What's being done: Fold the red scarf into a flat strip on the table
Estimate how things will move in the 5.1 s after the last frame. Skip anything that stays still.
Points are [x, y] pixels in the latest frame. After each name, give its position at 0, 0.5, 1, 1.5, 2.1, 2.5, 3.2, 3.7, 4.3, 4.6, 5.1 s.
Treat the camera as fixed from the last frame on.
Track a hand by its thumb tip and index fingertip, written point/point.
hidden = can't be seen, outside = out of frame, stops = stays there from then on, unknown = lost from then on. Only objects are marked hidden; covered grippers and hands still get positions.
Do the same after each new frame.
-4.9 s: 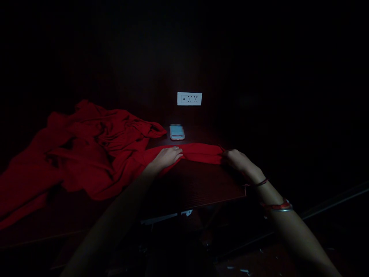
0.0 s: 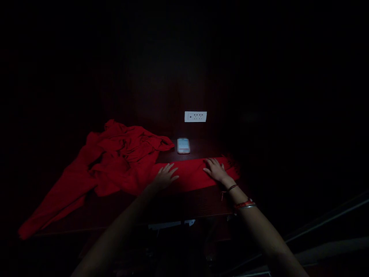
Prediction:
red fringed scarf: [184, 174] [185, 175] [184, 174] [185, 175] [186, 170] [186, 169] [187, 172] [186, 171] [191, 172] stops
left hand: [176, 176]/[175, 167] [171, 177]/[168, 166] [170, 177]/[167, 166] [174, 177]/[177, 172] [181, 183]/[186, 180] [184, 182]/[184, 182] [186, 188]/[186, 189] [188, 190]/[189, 190] [192, 175]/[187, 164] stops

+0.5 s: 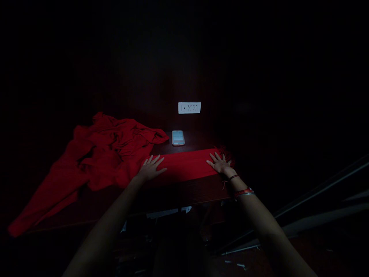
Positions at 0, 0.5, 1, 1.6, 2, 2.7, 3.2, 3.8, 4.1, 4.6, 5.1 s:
red fringed scarf: [180, 166] [179, 166] [180, 166] [181, 162] [181, 161] [182, 163] [181, 163] [186, 163] [189, 164] [187, 163] [185, 161]
left hand: [166, 170]/[163, 158] [165, 169]/[162, 158] [170, 169]/[172, 164] [176, 174]/[181, 171] [179, 173]/[179, 173] [182, 179]/[181, 180] [183, 181]/[184, 180] [187, 166]/[182, 156] stops

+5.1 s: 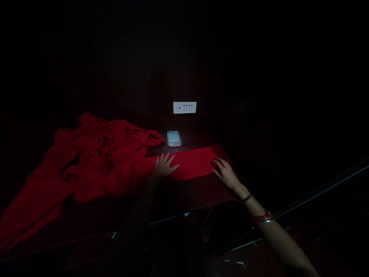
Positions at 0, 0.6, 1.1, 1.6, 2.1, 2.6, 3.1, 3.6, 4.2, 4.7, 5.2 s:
right hand: [214, 170]/[213, 162] [221, 160]/[217, 158] [213, 167]/[212, 168] [213, 167]/[210, 167] [206, 165]/[204, 162] [221, 167]/[215, 166] [229, 164]/[223, 164] [202, 165]/[202, 157] [205, 150]/[204, 149] [208, 142]/[206, 144] [213, 137]/[213, 140]

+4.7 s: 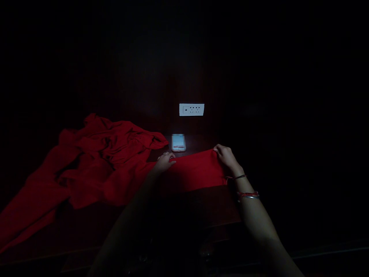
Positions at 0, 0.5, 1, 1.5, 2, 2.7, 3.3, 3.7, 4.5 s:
red fringed scarf: [182, 172] [181, 168] [181, 174] [192, 173] [183, 176] [182, 177] [181, 175] [181, 176] [178, 177]
left hand: [174, 162]/[174, 159] [168, 152]/[172, 153] [169, 153]/[172, 150] [189, 182]/[190, 168] [173, 184]/[178, 173] [175, 186]/[178, 173] unknown
right hand: [215, 150]/[213, 151] [222, 145]/[221, 148] [224, 149]/[223, 151] [206, 174]/[208, 164] [209, 182]/[212, 170] [197, 180]/[200, 168] [205, 172]/[209, 163] [190, 170]/[193, 161] [192, 197]/[188, 191]

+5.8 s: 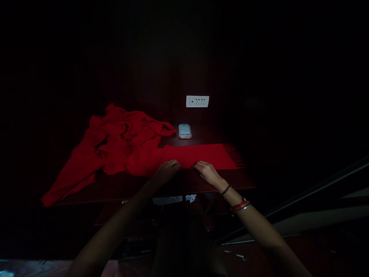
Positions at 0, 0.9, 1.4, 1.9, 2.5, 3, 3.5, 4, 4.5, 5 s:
left hand: [178, 170]/[180, 169] [180, 172]/[181, 174] [182, 174]/[183, 172] [179, 172]/[182, 172] [181, 175]/[184, 175] [179, 170]/[180, 160] [180, 170]/[180, 160] [182, 176]/[182, 170] stops
right hand: [196, 169]/[193, 169] [194, 171]/[192, 172] [193, 174]/[190, 171] [191, 171]/[191, 172] [191, 174]/[188, 174] [193, 170]/[192, 162] [198, 170]/[196, 162] [191, 174]/[188, 171] [191, 172]/[188, 169] [193, 171]/[187, 164]

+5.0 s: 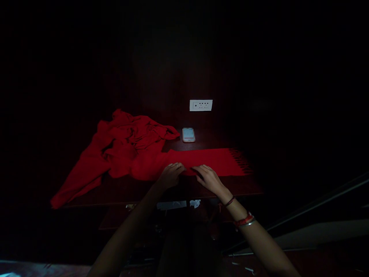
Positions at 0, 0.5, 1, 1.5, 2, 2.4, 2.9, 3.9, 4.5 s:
red fringed scarf: [189, 160] [189, 160] [188, 161] [189, 162] [189, 164] [191, 165] stops
left hand: [178, 175]/[186, 172] [183, 173]/[186, 173] [186, 175]/[186, 177] [187, 173]/[188, 170] [182, 171]/[183, 161] [188, 160]/[187, 155] [194, 158]/[191, 151] unknown
right hand: [197, 175]/[192, 168] [196, 173]/[195, 174] [197, 175]/[195, 176] [201, 177]/[196, 177] [195, 173]/[194, 163] [202, 161]/[202, 152] [215, 158]/[216, 151] [204, 164]/[204, 154] [198, 170]/[200, 159]

